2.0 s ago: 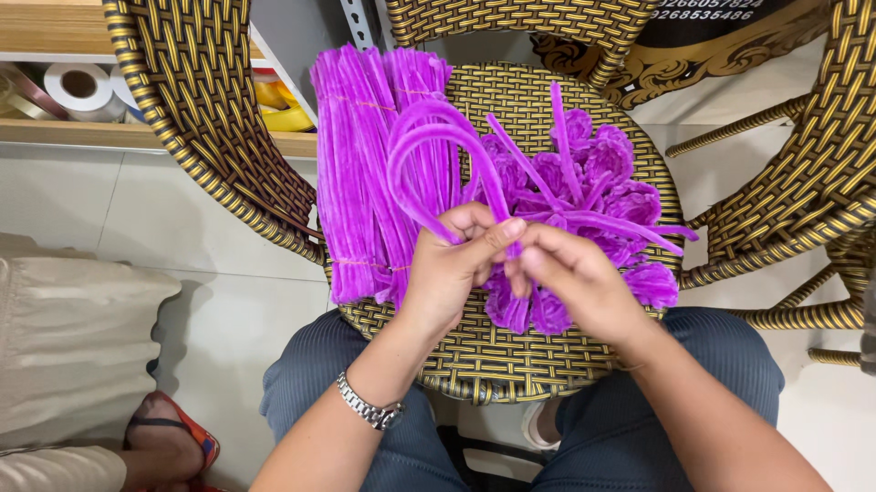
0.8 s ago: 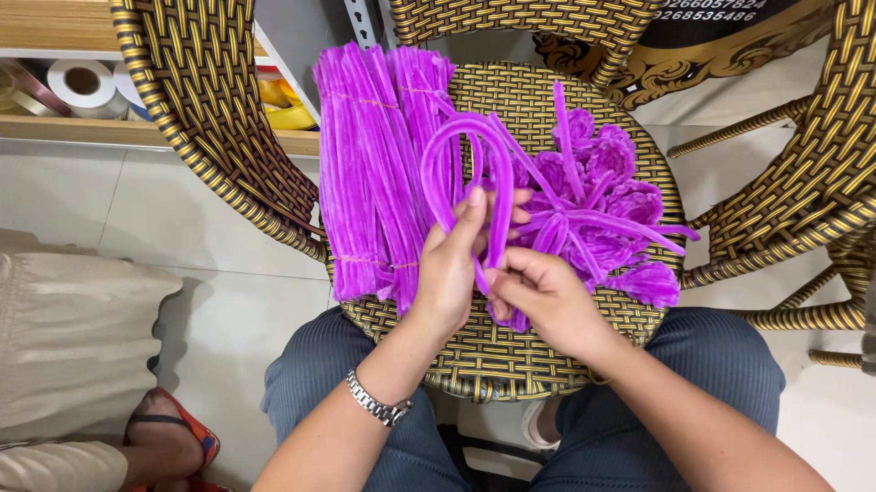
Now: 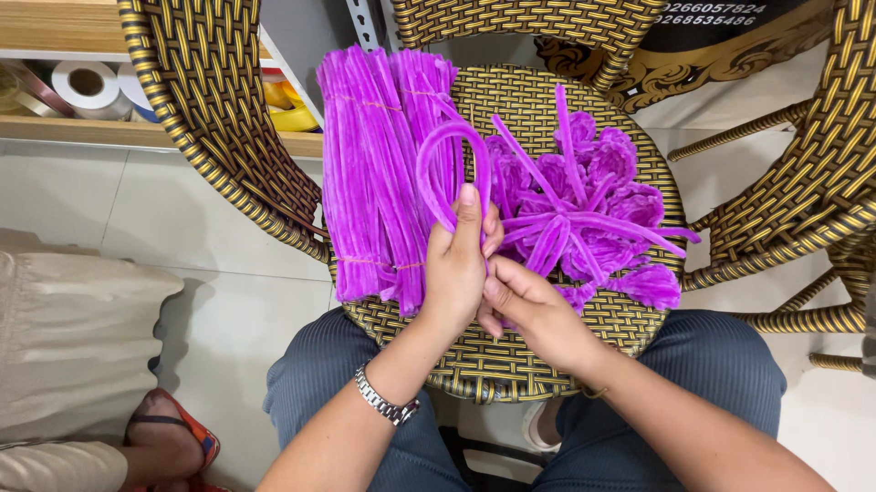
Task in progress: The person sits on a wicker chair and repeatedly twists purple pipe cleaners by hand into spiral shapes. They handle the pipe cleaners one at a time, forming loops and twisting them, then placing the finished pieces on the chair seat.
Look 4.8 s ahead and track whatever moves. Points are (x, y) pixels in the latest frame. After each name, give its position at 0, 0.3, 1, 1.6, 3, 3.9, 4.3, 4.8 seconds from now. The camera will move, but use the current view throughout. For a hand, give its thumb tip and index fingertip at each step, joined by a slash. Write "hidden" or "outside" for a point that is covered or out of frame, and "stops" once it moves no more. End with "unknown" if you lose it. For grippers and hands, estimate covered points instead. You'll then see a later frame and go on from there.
looped purple pipe cleaner bunch: (456, 171) (467, 177) (433, 192) (510, 196) (531, 244) (518, 265) (517, 275) (519, 278)
left hand: (465, 185)/(497, 234) (474, 190)/(495, 243) (451, 181)/(479, 222) (436, 204)/(439, 208) (522, 249)/(544, 232) (520, 273)/(523, 268) (527, 283)/(529, 275) (527, 281)/(521, 299)
right hand: (488, 280)/(476, 300) (499, 275)/(501, 315) (505, 257)/(499, 284) (595, 199)/(590, 222) (557, 216)/(548, 239) (538, 244)/(519, 263) (531, 246)/(541, 280) (545, 247)/(504, 259)

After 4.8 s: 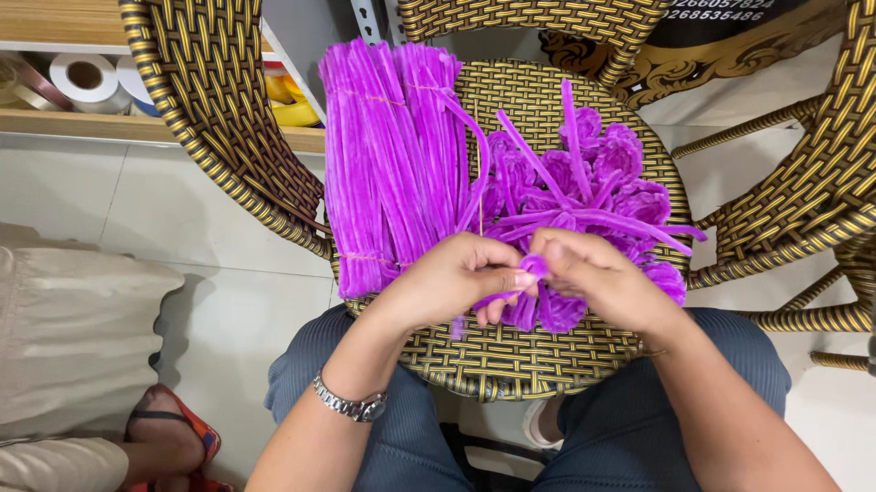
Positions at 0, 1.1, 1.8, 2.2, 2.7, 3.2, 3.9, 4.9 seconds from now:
looped purple pipe cleaner bunch: (523, 276) (478, 219) (518, 253) (485, 220) (484, 225) (512, 230) (520, 258) (514, 278)
left hand: (532, 280)/(525, 297) (484, 193)/(500, 197) (526, 255)/(529, 265) (490, 196)/(504, 189) (489, 197)/(504, 192) (515, 215)/(532, 212) (534, 253)/(544, 256) (534, 274)/(534, 287)
right hand: (549, 245)/(508, 257) (515, 259)/(496, 251) (550, 229)/(554, 215) (506, 273)/(496, 237) (531, 281)/(515, 246) (542, 235)/(550, 198) (532, 248)/(542, 232) (539, 256)/(515, 257)

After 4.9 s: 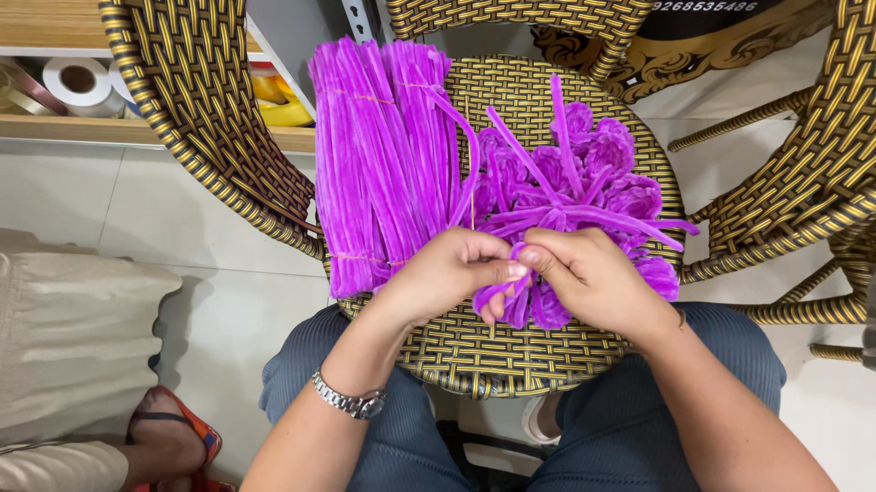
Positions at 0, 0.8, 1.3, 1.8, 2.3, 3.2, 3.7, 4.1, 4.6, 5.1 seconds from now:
looped purple pipe cleaner bunch: (506, 276) (500, 333) (497, 338) (535, 228) (549, 208) (550, 262) (521, 272) (518, 260) (436, 218) (432, 206)
left hand: (525, 271)/(526, 285) (522, 321)/(531, 328) (518, 324)/(532, 330) (485, 211)/(502, 182) (565, 242)/(564, 200) (529, 275)/(564, 259) (541, 281)/(548, 288) (534, 274)/(538, 275) (463, 227)/(450, 220) (465, 223)/(437, 214)
right hand: (531, 253)/(508, 255) (531, 311)/(534, 316) (533, 315)/(524, 323) (590, 205)/(575, 244) (545, 228)/(551, 250) (546, 264)/(545, 266) (544, 247)/(546, 283) (543, 236)/(524, 262) (555, 201)/(532, 229) (553, 194)/(527, 206)

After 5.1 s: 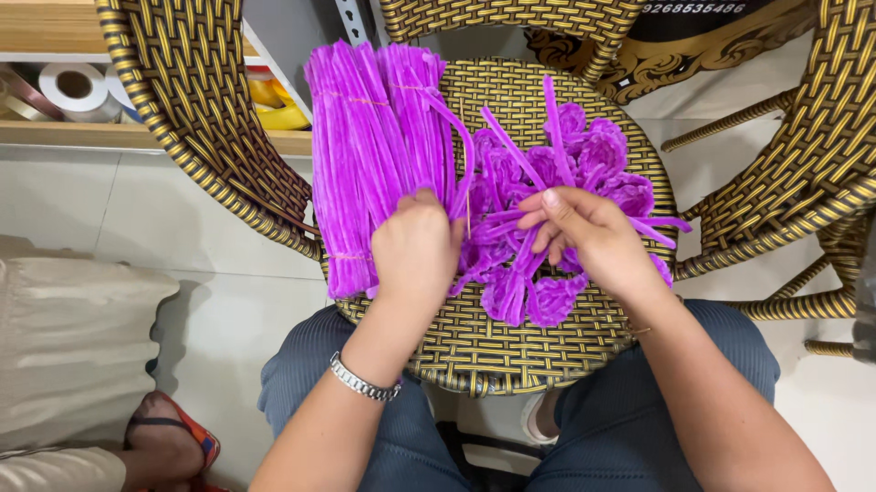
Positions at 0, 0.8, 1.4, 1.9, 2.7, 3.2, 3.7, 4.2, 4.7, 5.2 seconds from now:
looped purple pipe cleaner bunch: (427, 205) (511, 238) (458, 204) (462, 213) (535, 239) (531, 236) (506, 217) (413, 172) (398, 167) (468, 219)
single purple pipe cleaner: (469, 153) (627, 228) (564, 268) (565, 268) (570, 241) (565, 237) (613, 176) (469, 180) (454, 196) (550, 185)
left hand: (460, 222)/(432, 213) (509, 220)/(531, 246) (440, 181)/(465, 233) (441, 184)/(472, 243) (522, 261)/(536, 251) (526, 250)/(532, 254) (506, 230)/(505, 239) (409, 180)/(445, 191) (394, 185)/(426, 193) (471, 214)/(442, 249)
right hand: (547, 192)/(522, 204) (699, 148)/(593, 202) (524, 239)/(517, 271) (513, 240)/(506, 269) (529, 247)/(534, 222) (548, 230)/(548, 181) (702, 154)/(699, 141) (518, 236)/(491, 226) (526, 242)/(500, 231) (633, 155)/(623, 175)

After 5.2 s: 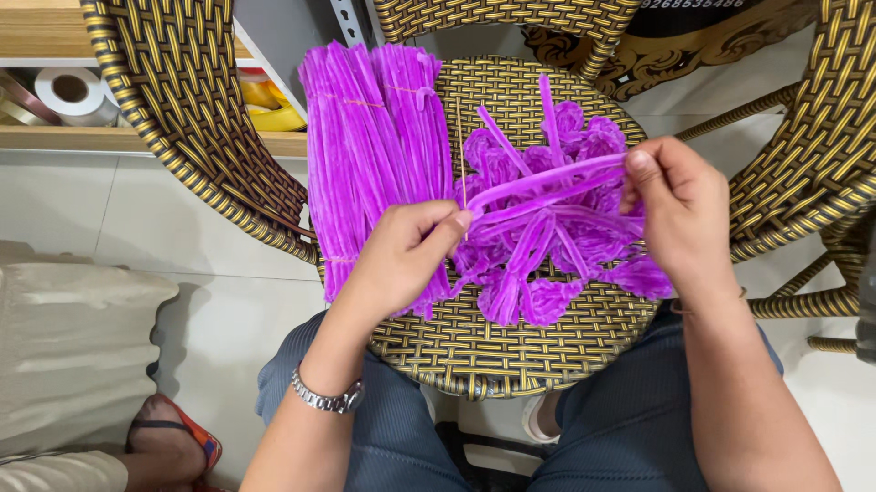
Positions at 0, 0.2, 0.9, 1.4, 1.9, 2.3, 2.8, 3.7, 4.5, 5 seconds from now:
looped purple pipe cleaner bunch: (465, 221) (465, 232) (517, 269) (509, 248) (523, 252) (520, 243) (527, 250) (528, 202) (504, 234) (512, 228)
single purple pipe cleaner: (547, 187) (561, 199) (623, 208) (607, 174) (609, 168) (637, 167) (634, 150) (693, 134) (587, 162) (615, 223)
left hand: (468, 216)/(439, 252) (471, 231)/(444, 265) (523, 269)/(502, 302) (507, 251)/(503, 285) (517, 251)/(524, 280) (534, 252)/(530, 274) (541, 252)/(540, 266) (467, 202)/(457, 234) (510, 236)/(501, 245) (514, 244)/(503, 229)
right hand: (632, 154)/(623, 175) (654, 150)/(654, 182) (734, 129)/(714, 174) (789, 138)/(670, 154) (551, 249)/(523, 205) (528, 241)/(520, 229) (530, 232)/(522, 225) (586, 178)/(587, 177) (631, 187)/(675, 132) (551, 218)/(540, 217)

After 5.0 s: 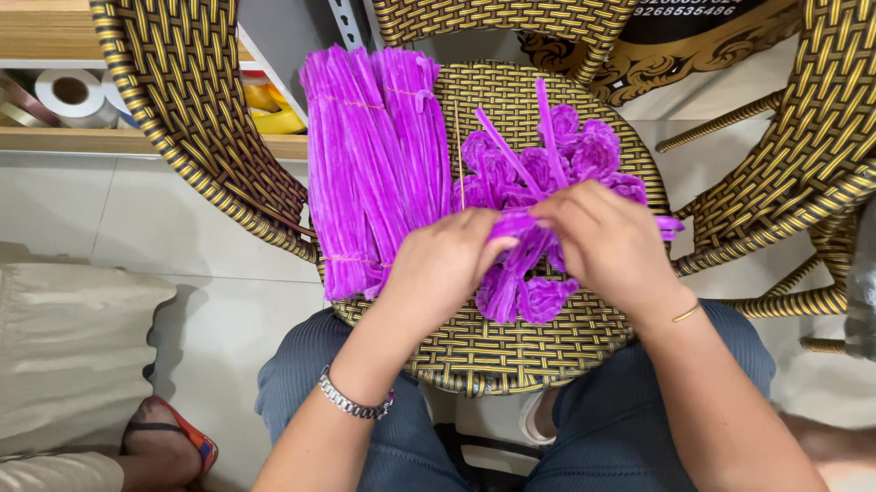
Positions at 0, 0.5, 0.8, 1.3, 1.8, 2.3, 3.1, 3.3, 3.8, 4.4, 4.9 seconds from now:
looped purple pipe cleaner bunch: (509, 227) (500, 237) (494, 245) (513, 178) (489, 234) (477, 277) (498, 236) (481, 276) (494, 235) (498, 289) (495, 285)
single purple pipe cleaner: (609, 221) (598, 231) (590, 252) (586, 222) (585, 268) (581, 243) (587, 241) (613, 215) (599, 157) (558, 145) (584, 324)
left hand: (511, 242)/(500, 228) (507, 253)/(455, 263) (472, 215)/(447, 273) (525, 257)/(543, 232) (519, 253)/(533, 237) (502, 249)/(518, 262) (520, 234)/(518, 229) (513, 247)/(523, 259) (512, 230)/(512, 220) (526, 255)/(538, 259) (526, 258)/(533, 258)
right hand: (547, 217)/(536, 216) (539, 229)/(530, 238) (539, 239)/(527, 250) (565, 207)/(549, 216) (549, 249)/(538, 266) (528, 260)/(517, 248) (539, 225)/(525, 221) (550, 236)/(526, 236) (536, 222)/(534, 220) (546, 231)/(535, 238) (540, 234)/(537, 235)

